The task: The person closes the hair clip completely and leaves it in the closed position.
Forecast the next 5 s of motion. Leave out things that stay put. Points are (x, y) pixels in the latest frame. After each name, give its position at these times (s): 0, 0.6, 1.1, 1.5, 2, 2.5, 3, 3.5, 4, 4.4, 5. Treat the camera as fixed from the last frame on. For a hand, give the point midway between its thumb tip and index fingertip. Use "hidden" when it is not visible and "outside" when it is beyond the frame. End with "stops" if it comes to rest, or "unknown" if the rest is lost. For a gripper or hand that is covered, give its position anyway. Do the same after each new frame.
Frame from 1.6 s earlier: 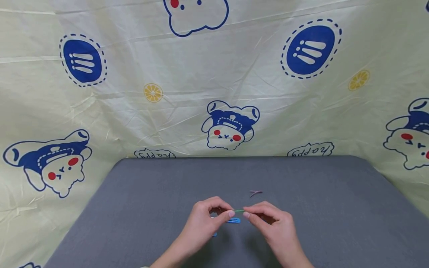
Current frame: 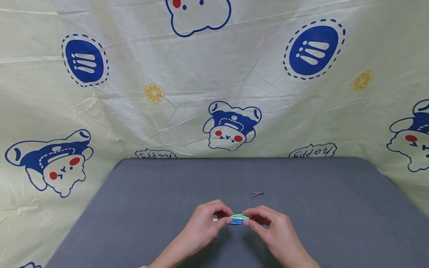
green snap hair clip: (239, 217) (236, 221) (235, 226) (235, 229) (236, 230) (236, 232) stops
left hand: (241, 217) (237, 220) (234, 226) (234, 229) (236, 231) (236, 233) (236, 234) (234, 227) (236, 206) (243, 196) (248, 192)
right hand: (249, 216) (246, 220) (245, 228) (245, 230) (246, 231) (246, 232) (246, 233) (249, 229) (254, 212) (260, 204) (268, 191)

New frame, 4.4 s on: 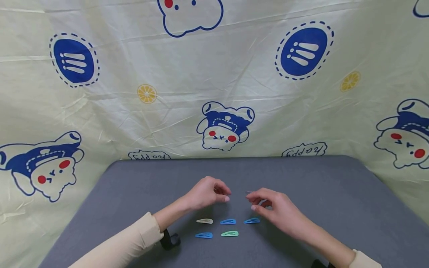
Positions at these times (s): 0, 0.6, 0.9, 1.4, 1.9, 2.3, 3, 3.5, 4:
pink snap hair clip: (251, 192) (251, 192) (252, 193) (252, 195) (251, 195) (252, 194) (250, 192) (249, 187) (246, 185)
left hand: (237, 196) (242, 191) (245, 193) (245, 193) (246, 193) (246, 193) (245, 192) (243, 187) (238, 184)
right hand: (254, 203) (262, 190) (263, 189) (260, 190) (261, 193) (261, 195) (260, 191) (259, 188) (256, 186)

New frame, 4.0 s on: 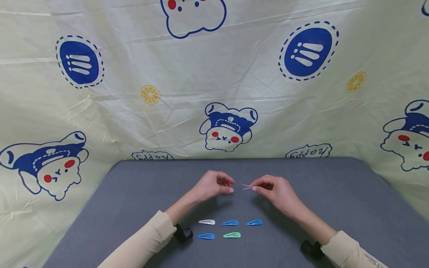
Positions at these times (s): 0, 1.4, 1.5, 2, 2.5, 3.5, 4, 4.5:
pink snap hair clip: (249, 186) (243, 201) (244, 203) (243, 208) (241, 212) stops
left hand: (241, 185) (233, 201) (233, 202) (241, 208) (245, 214) (242, 218) (244, 213) (242, 213)
right hand: (258, 187) (255, 200) (254, 202) (254, 208) (251, 211) (250, 215) (254, 210) (251, 211)

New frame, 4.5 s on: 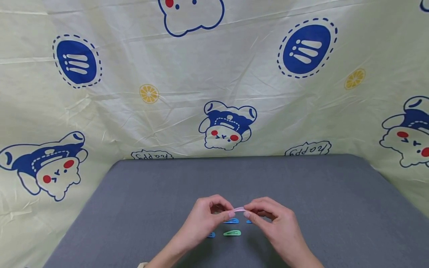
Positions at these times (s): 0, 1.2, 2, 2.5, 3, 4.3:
pink snap hair clip: (240, 209) (248, 216) (259, 225) (260, 227) stops
left hand: (242, 211) (248, 218) (259, 227) stops
right hand: (251, 209) (257, 216) (268, 223) (269, 225) stops

